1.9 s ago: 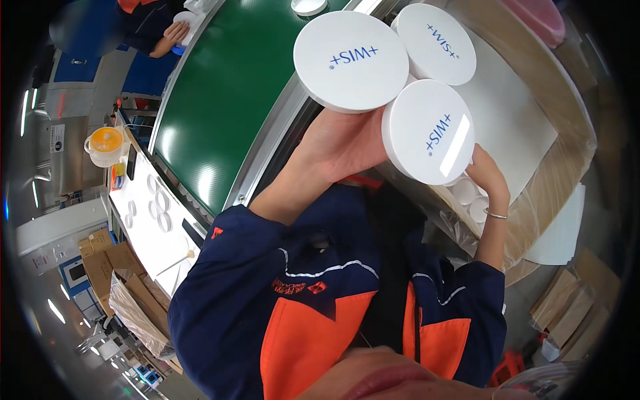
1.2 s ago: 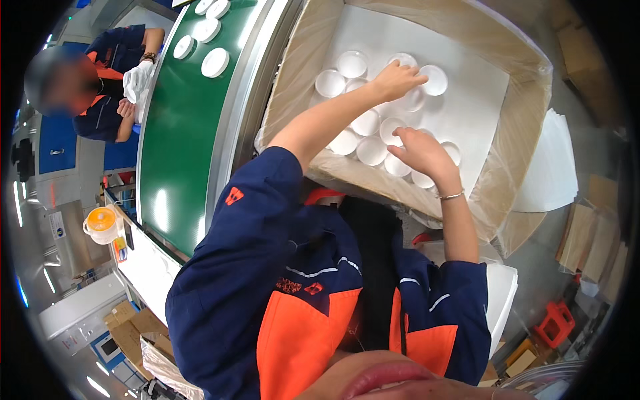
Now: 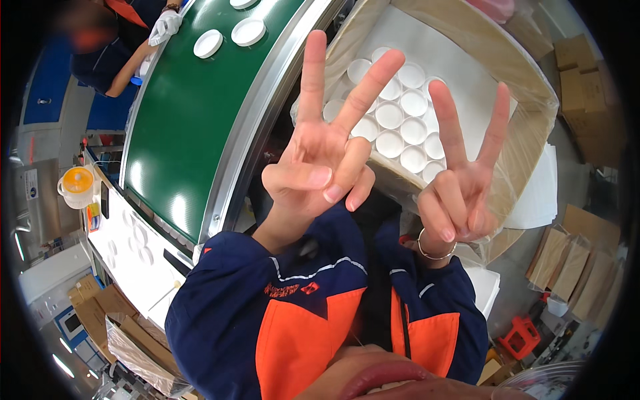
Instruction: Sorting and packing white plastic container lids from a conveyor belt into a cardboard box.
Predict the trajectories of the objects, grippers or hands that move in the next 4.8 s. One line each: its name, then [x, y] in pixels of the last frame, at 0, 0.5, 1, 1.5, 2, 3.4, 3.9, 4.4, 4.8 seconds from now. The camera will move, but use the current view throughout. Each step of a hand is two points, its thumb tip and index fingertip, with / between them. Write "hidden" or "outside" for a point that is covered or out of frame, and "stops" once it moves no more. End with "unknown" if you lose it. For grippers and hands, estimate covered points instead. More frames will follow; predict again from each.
white plastic lid: [208, 43] [208, 43] [214, 47] [267, 44] [385, 30] [472, 107] [330, 106] [178, 238] [138, 299]
white plastic lid: [248, 32] [248, 32] [231, 43] [354, 69] [443, 79] hidden hidden hidden hidden
left hand: [330, 176]/[319, 34] [245, 37]/[228, 18] [221, 44]/[219, 26] [288, 49]/[313, 37] [382, 35]/[422, 39] [388, 88]/[393, 57] [76, 223]/[115, 255] [182, 254]/[177, 243] [140, 295]/[139, 298]
right hand: [479, 219]/[490, 84] [448, 132]/[449, 117] [440, 124]/[440, 109] [420, 127]/[417, 115] [377, 175]/[370, 151] [484, 106]/[473, 98] [353, 94]/[340, 83] [213, 214]/[193, 196] [208, 190]/[200, 185]

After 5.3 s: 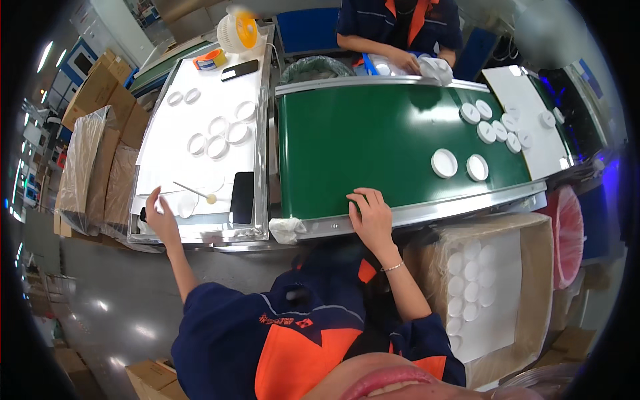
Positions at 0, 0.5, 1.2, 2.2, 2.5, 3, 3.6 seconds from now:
pair of white plastic lids: [460, 165] [463, 166] [459, 167] [515, 260] [517, 272] [490, 327] [464, 345]
left hand: [163, 196]/[162, 189] [434, 159]/[450, 148] [457, 165]/[459, 163] [521, 248]/[528, 255] [521, 257]/[527, 263] [491, 326]/[494, 325] [453, 344]/[459, 347]
right hand: [356, 204]/[356, 197] [442, 269]/[447, 258] [496, 331]/[502, 325] [504, 368]/[506, 370] [503, 368]/[505, 370] [504, 360]/[506, 367] [501, 365]/[506, 368]

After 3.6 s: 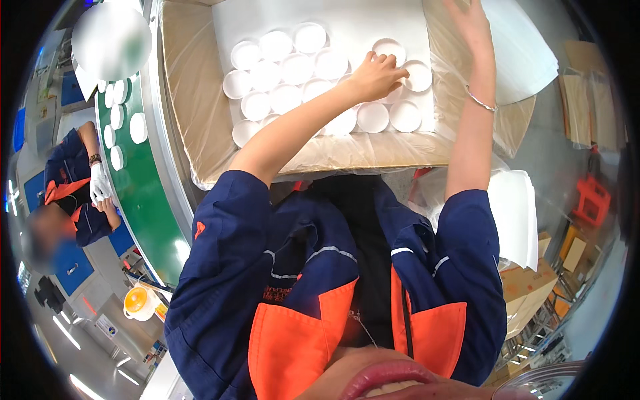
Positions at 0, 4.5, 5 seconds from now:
pair of white plastic lids: [402, 65] [397, 93] [397, 93]

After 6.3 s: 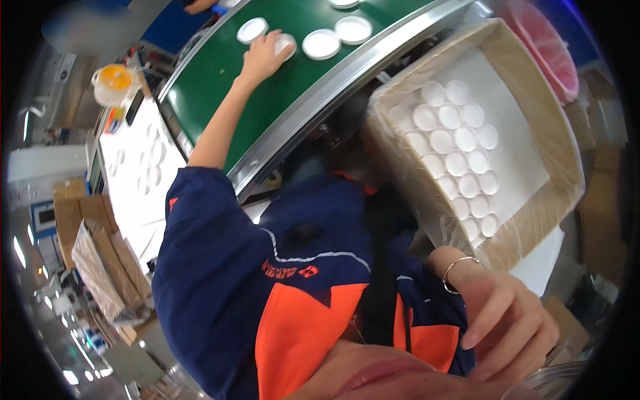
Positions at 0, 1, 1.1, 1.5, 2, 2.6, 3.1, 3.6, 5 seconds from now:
three white plastic lids: [286, 41] [286, 62] [285, 61] [276, 45] [419, 74] [506, 124] [508, 163] [501, 181] hidden
left hand: [290, 50]/[275, 33] [287, 64]/[297, 54] [284, 67]/[294, 59] [269, 46]/[279, 38] [372, 52]/[419, 59] [502, 118]/[509, 115] [510, 160]/[512, 156] [509, 183]/[512, 182] [386, 128]/[397, 123]
right hand: [490, 389]/[485, 385] [509, 326]/[497, 320] [547, 227]/[541, 213] [506, 182]/[506, 180] [456, 172]/[456, 177] [425, 194]/[429, 175] [415, 195]/[421, 175] [417, 195]/[420, 176] [491, 186]/[459, 182]

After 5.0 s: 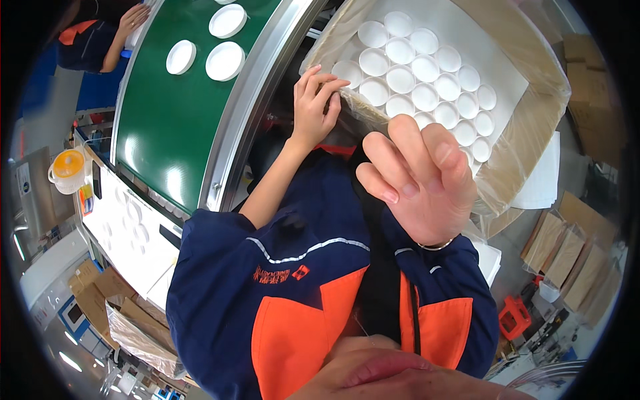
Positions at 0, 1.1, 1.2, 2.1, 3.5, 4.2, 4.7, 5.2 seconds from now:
three white plastic lids: [211, 46] [211, 46] [211, 46] [202, 74] [268, 68] [333, 39] [310, 47] [323, 46]
left hand: [335, 93]/[345, 84] [228, 65]/[203, 50] [220, 64]/[193, 51] [206, 74]/[202, 70] [232, 93]/[262, 63] [283, 64]/[333, 26] [241, 72]/[293, 28] [253, 68]/[307, 28]
right hand: [476, 162]/[428, 171] [407, 93]/[413, 94] [411, 94]/[416, 93] [412, 108]/[416, 108] [405, 104]/[409, 106] [405, 103]/[406, 99] [445, 73]/[396, 67] [461, 79]/[421, 66]

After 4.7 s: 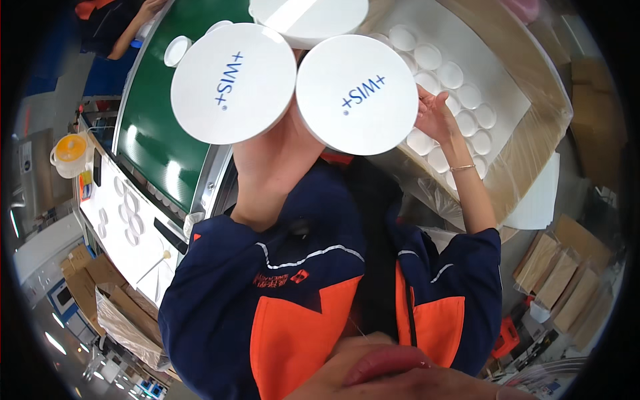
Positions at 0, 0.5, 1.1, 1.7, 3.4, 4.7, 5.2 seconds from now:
three white plastic lids: [300, 62] [314, 61] [315, 64] [419, 13] hidden hidden hidden
three white plastic lids: hidden hidden hidden [182, 63] [182, 63] [173, 83] [182, 81]
left hand: [234, 83]/[286, 41] [246, 79]/[300, 42] [233, 81]/[295, 41] [415, 14]/[410, 4] [181, 108]/[275, 39] [191, 77]/[166, 55] [190, 73]/[190, 48]
right hand: [444, 91]/[397, 81] [459, 97]/[420, 82] [449, 97]/[441, 104] [434, 98]/[428, 106] [414, 96]/[420, 106] [394, 113]/[392, 121] [395, 117]/[394, 123]

